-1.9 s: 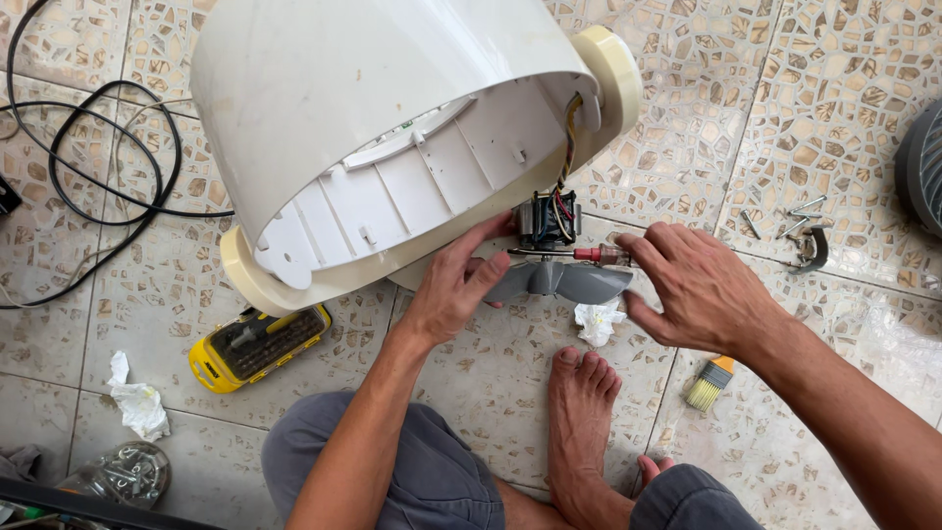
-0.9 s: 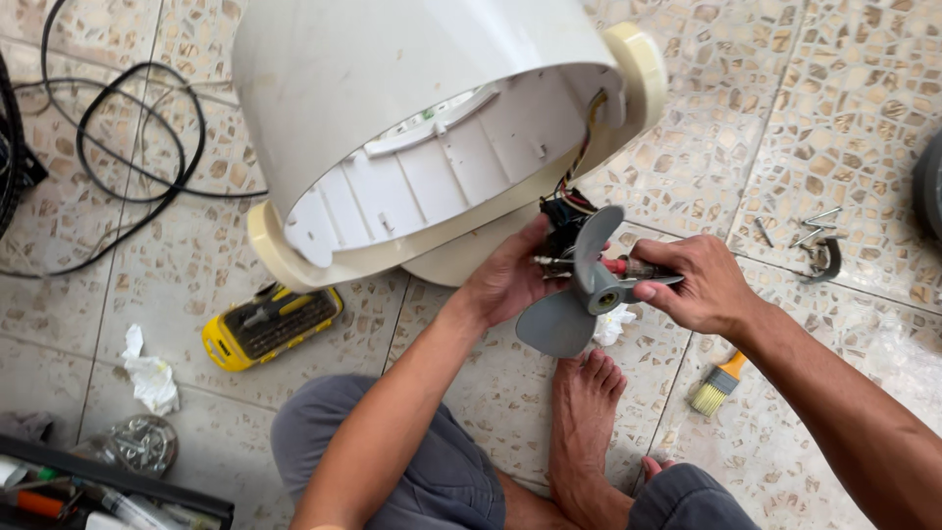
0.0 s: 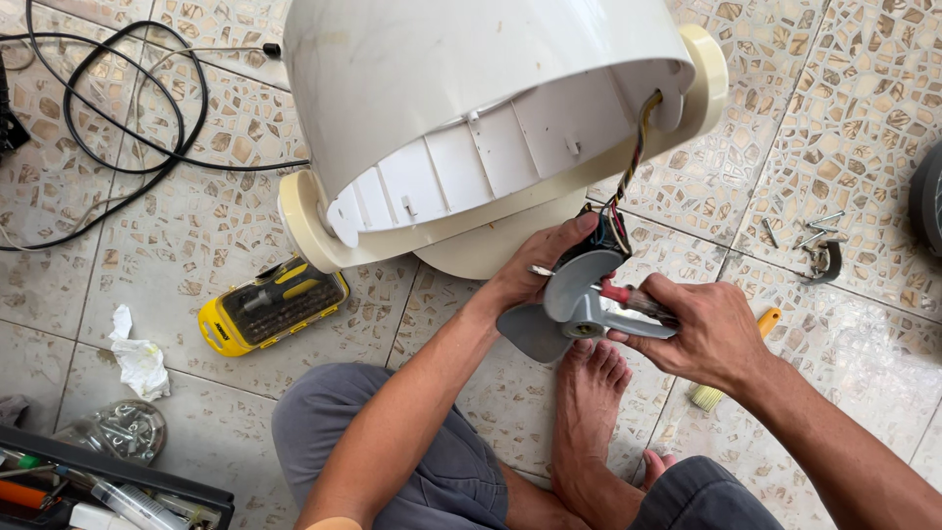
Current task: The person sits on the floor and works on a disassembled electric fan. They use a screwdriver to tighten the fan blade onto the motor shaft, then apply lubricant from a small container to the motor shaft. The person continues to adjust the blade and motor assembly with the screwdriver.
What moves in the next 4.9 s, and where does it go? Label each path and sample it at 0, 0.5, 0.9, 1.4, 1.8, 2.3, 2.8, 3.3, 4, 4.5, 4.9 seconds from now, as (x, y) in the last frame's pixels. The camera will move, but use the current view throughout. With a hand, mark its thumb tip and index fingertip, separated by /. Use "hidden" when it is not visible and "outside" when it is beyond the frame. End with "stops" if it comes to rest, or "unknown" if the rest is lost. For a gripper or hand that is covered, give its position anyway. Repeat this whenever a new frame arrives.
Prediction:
grey three-blade fan propeller: (581, 314) (595, 282) (583, 281) (589, 280) (571, 281) (523, 271) (520, 258) (563, 263) (597, 284) (584, 296) (585, 297)
small black fan motor with wires: (601, 237) (608, 216) (594, 221) (592, 219) (588, 216) (570, 216) (570, 194) (582, 206) (595, 226) (577, 235) (581, 237)
red-handled screwdriver: (617, 293) (635, 269) (618, 268) (656, 276) (677, 354) (630, 318) (620, 294) hidden hidden hidden hidden
left hand: (586, 212)/(612, 245) (523, 245)/(547, 249) (579, 287)/(551, 271) (560, 274)/(567, 260) (530, 254)/(568, 257) (466, 221)/(530, 240) (491, 232)/(527, 246) (545, 259)/(552, 236) (576, 264)/(561, 204) (595, 271)/(582, 231) (598, 273)/(590, 227)
right hand: (612, 334)/(649, 307) (629, 311)/(673, 291) (616, 314)/(665, 285) (672, 298)/(684, 296) (685, 369)/(679, 357) (635, 330)/(644, 324) (624, 305)/(630, 304) (575, 282)/(584, 281) (609, 286)/(605, 282) (594, 297)/(605, 302) (575, 289)/(589, 282)

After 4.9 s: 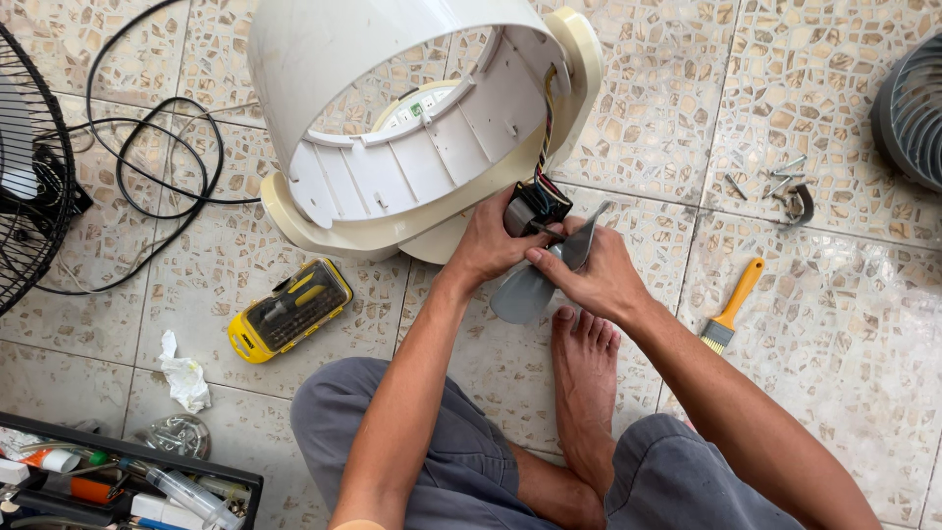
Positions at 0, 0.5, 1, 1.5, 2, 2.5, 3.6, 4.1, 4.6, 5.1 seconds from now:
grey three-blade fan propeller: (553, 262) (554, 264) (553, 268) (551, 280) (550, 277) (541, 280) (511, 256) (520, 245) (546, 247) (544, 255)
small black fan motor with wires: (536, 208) (533, 210) (536, 214) (529, 229) (526, 228) (524, 222) (514, 201) (522, 192) (532, 190) (533, 197)
red-handled screwdriver: hidden hidden hidden hidden hidden hidden (558, 301) (565, 288) (613, 319) (608, 297)
left hand: (556, 236)/(543, 198) (555, 230)/(541, 207) (559, 235)/(543, 211) (534, 259)/(520, 182) (527, 276)/(506, 199) (533, 240)/(531, 227) (484, 202)/(527, 214) (485, 237)/(522, 238) (506, 274)/(521, 228) (531, 260)/(518, 232)
right hand: (539, 255)/(558, 250) (546, 253)/(560, 253) (545, 258)/(556, 245) (543, 266)/(557, 266) (548, 265)/(561, 272) (535, 257)/(553, 282) (525, 306)/(528, 305) (533, 292)/(548, 301) (610, 319)/(589, 302) (645, 336)/(618, 291)

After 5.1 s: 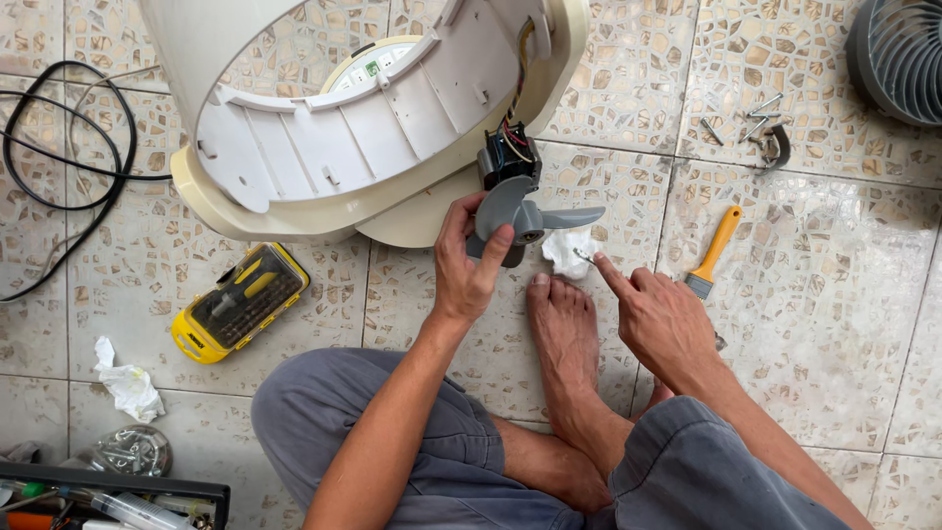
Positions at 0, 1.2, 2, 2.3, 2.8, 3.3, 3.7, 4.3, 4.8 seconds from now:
grey three-blade fan propeller: (524, 221) (515, 218) (519, 207) (499, 201) (503, 201) (504, 207) (506, 207) (508, 212) (515, 210)
red-handled screwdriver: (590, 261) (666, 326) (576, 289) (582, 300) (564, 284) (558, 284) (563, 275) (547, 253) (552, 255)
crumpled white tissue: (570, 252) (623, 255) stops
left hand: (510, 228)/(494, 197) (481, 218)/(485, 198) (457, 194)/(516, 180) (439, 185)/(509, 170) (445, 189)/(514, 174) (475, 193)/(512, 184) (476, 191)/(512, 180) (490, 196)/(515, 186) (502, 200)/(521, 187)
right hand: (628, 299)/(600, 255) (660, 315)/(640, 320) (580, 309)/(565, 255) (589, 327)/(572, 269) (570, 307)/(553, 258) (566, 306)/(548, 257) (572, 304)/(553, 248) (574, 311)/(554, 253) (610, 318)/(563, 257)

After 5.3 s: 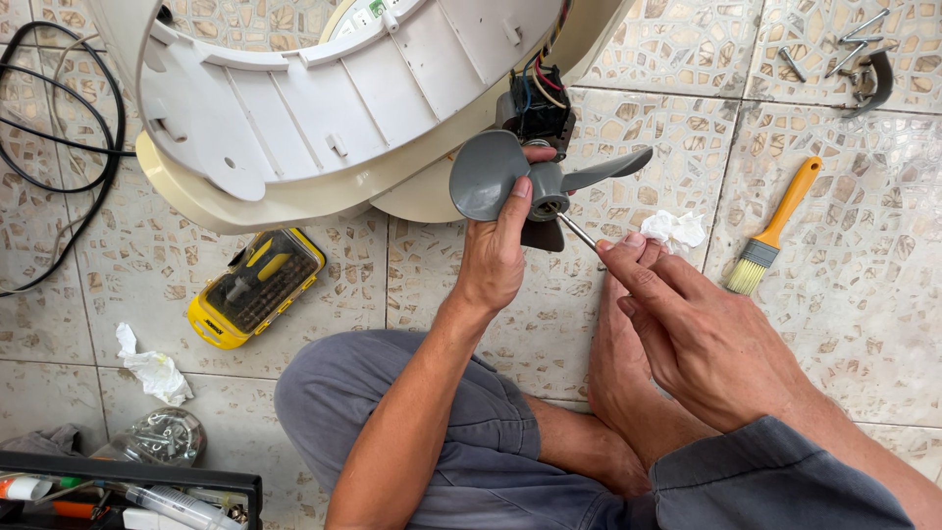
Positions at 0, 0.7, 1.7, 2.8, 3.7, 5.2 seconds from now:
grey three-blade fan propeller: (543, 190) (543, 188) (548, 184) (542, 187) (529, 189) (556, 167)
red-handled screwdriver: (590, 243) (602, 258) (618, 250) (603, 257) (571, 237) (612, 285)
left hand: (522, 176)/(550, 157) (517, 174)/(549, 151) (523, 174)/(551, 143) (513, 175)/(547, 151) (493, 167)/(540, 155) (506, 170)/(554, 131)
right hand: (622, 308)/(599, 238) (625, 308)/(601, 247) (667, 309)/(616, 247) (627, 310)/(605, 246) (641, 333)/(596, 243) (627, 309)/(606, 253)

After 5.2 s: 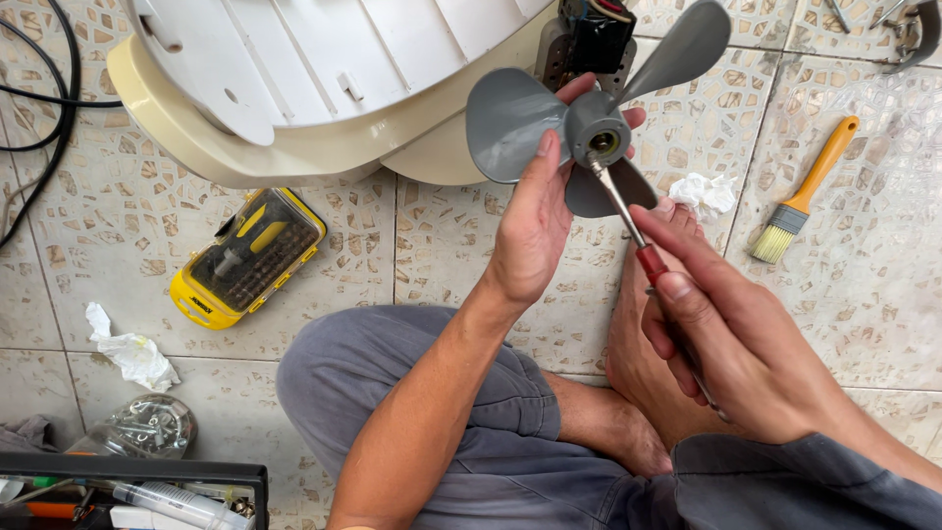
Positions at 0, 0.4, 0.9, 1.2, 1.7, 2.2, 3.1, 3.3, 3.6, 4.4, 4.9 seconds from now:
grey three-blade fan propeller: (596, 130) (604, 127) (612, 125) (614, 123) (617, 122) (610, 127) (604, 130) (599, 138) (605, 132) (619, 124) (602, 115)
small black fan motor with wires: (592, 41) (590, 44) (592, 55) (593, 66) hidden hidden hidden (590, 74) (602, 38) (597, 18) (578, 13)
red-handled screwdriver: (651, 262) (664, 267) (667, 259) (671, 257) (679, 253) (665, 249) (667, 263) (659, 266) (630, 192) (648, 184) (633, 168)
left hand: (542, 133)/(592, 88) (563, 142)/(591, 88) (575, 138)/(596, 88) (613, 192)/(597, 83) (653, 193)/(638, 128) (649, 179)/(633, 141) (633, 182)/(603, 120) (633, 197)/(597, 103) (643, 194)/(610, 81) (659, 161)/(632, 77) (634, 143)/(614, 78)
right hand: (670, 288)/(642, 227) (677, 293)/(647, 243) (681, 286)/(652, 232) (681, 283)/(660, 223) (687, 279)/(668, 222) (669, 277)/(656, 217) (654, 300)/(654, 215) (655, 305)/(649, 219) (664, 297)/(653, 207) (667, 290)/(657, 190) (641, 273)/(640, 182)

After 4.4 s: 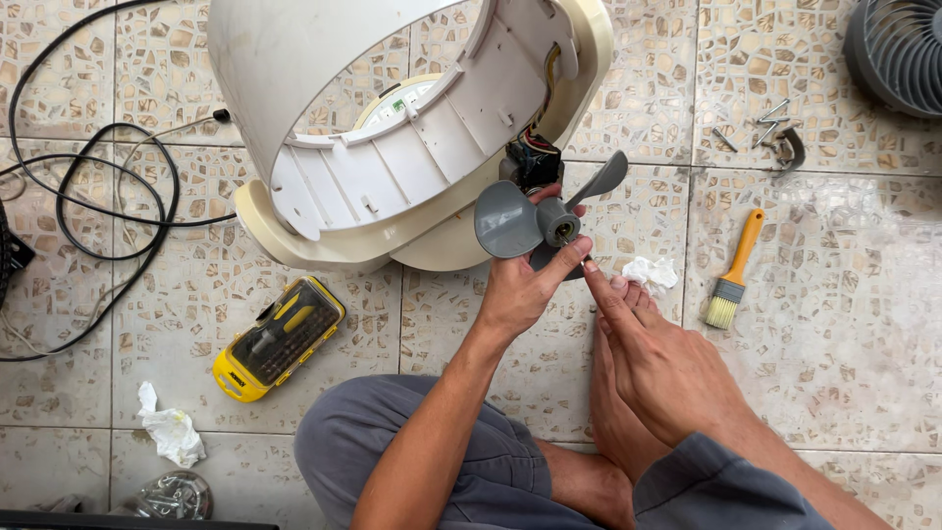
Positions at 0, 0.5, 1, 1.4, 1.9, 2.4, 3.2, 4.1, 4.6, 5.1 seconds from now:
grey three-blade fan propeller: (558, 222) (547, 217) (544, 222) (539, 224) (545, 226) (550, 227) (544, 233) (531, 230) stops
red-handled screwdriver: (586, 261) (575, 251) (584, 265) (604, 295) (605, 296) (584, 266) (578, 261) (563, 254) (556, 252) (555, 254)
left hand: (586, 243)/(562, 193) (569, 233)/(552, 194) (538, 231)/(551, 190) (512, 212)/(544, 196) (517, 216)/(550, 201) (536, 223)/(555, 205) (573, 244)/(554, 216) (564, 245)/(544, 206) (559, 239)/(539, 209) (555, 237)/(539, 209)
right hand: (612, 336)/(594, 264) (594, 326)/(581, 260) (608, 330)/(592, 265) (612, 323)/(596, 263) (605, 320)/(588, 264) (615, 315)/(591, 258) (616, 330)/(584, 254) (610, 319)/(575, 244) (596, 318)/(568, 246) (595, 314)/(569, 242)

